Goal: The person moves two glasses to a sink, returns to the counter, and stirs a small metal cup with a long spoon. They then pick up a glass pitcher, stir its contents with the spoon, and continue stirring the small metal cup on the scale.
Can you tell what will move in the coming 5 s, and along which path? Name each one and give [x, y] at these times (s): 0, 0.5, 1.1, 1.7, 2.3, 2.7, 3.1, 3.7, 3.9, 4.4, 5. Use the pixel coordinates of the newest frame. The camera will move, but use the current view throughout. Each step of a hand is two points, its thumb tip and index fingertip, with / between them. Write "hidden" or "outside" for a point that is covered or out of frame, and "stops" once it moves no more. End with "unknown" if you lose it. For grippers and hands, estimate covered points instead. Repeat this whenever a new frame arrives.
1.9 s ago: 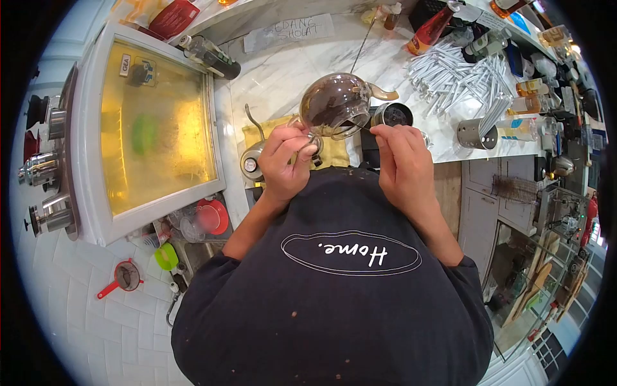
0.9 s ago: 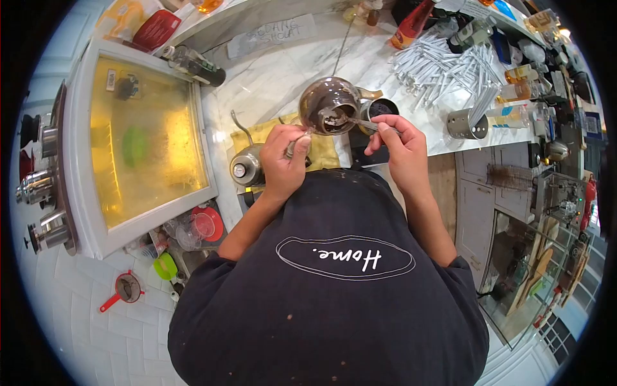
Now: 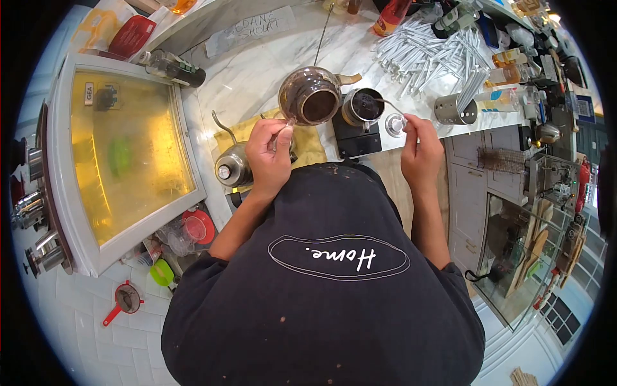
glass pitcher with coffee grounds: [309, 96] [307, 93] [308, 98] [312, 99] [319, 99] [323, 96] [303, 90] [303, 94] [304, 93] [315, 97] [341, 92]
short metal spoon: [388, 104] [347, 108] [326, 114] [334, 118] [344, 117] [355, 109] [388, 110] [404, 97] [371, 103] [336, 116] [377, 114]
left hand: [288, 126]/[288, 127] [285, 127]/[284, 126] [288, 136]/[282, 135] [294, 136]/[285, 135] [299, 134]/[293, 132] [300, 128]/[295, 126] [285, 122]/[282, 122] [284, 124]/[282, 124] [285, 123]/[284, 123] [294, 137]/[288, 137] [328, 142]/[317, 140]
right hand: [412, 122]/[407, 113] [385, 126]/[380, 116] [355, 129]/[346, 119] [361, 134]/[351, 124] [369, 117]/[358, 115] [385, 110]/[374, 108] [417, 118]/[407, 113] [425, 119]/[423, 109] [407, 124]/[403, 114] [373, 134]/[364, 122] [412, 122]/[405, 112]

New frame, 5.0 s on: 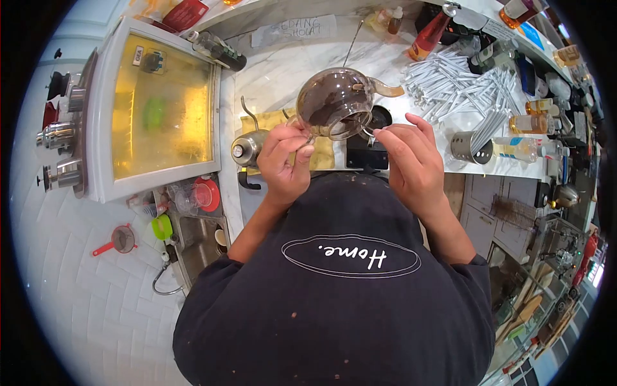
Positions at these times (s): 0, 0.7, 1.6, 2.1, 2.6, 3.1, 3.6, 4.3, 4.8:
glass pitcher with coffee grounds: [335, 102] [374, 105] [357, 115] [365, 114] [377, 114] [362, 107] [346, 107] [358, 119] [299, 101]
short metal spoon: [357, 126] [406, 128] [386, 140] [398, 137] [398, 126] [409, 117] [403, 118] [377, 132] hidden
left hand: [313, 142]/[306, 139] [347, 146]/[336, 141] [338, 155]/[329, 151] [338, 152]/[333, 150] [351, 141]/[348, 139] [341, 134]/[339, 135] [327, 134]/[328, 135] [332, 142]/[337, 143] [294, 121]/[301, 120]
right hand: [392, 140]/[380, 129] [416, 147]/[408, 130] [407, 148]/[393, 137] [410, 142]/[402, 133] [413, 121]/[403, 121] [428, 115]/[417, 112] [422, 123]/[416, 115] [383, 133]/[379, 113] [422, 118]/[419, 101]

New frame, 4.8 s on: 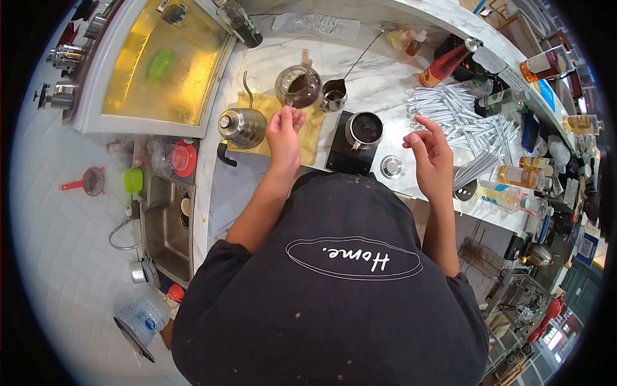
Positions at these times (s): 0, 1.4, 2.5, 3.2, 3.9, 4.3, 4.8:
glass pitcher with coffee grounds: [298, 86] [313, 77] stops
long thin bar spoon: [359, 60] [359, 60] [425, 144] [400, 154] [399, 163] [391, 164] [387, 160]
left hand: [287, 106]/[295, 108] [315, 96]/[312, 94] [339, 137]/[339, 134] [360, 149]/[355, 149] stops
right hand: [412, 134]/[414, 117] [369, 62]/[372, 61] [446, 150]/[437, 144] [404, 158]/[402, 157] [400, 165]/[399, 164] [392, 167]/[391, 166] [391, 172]/[387, 167]

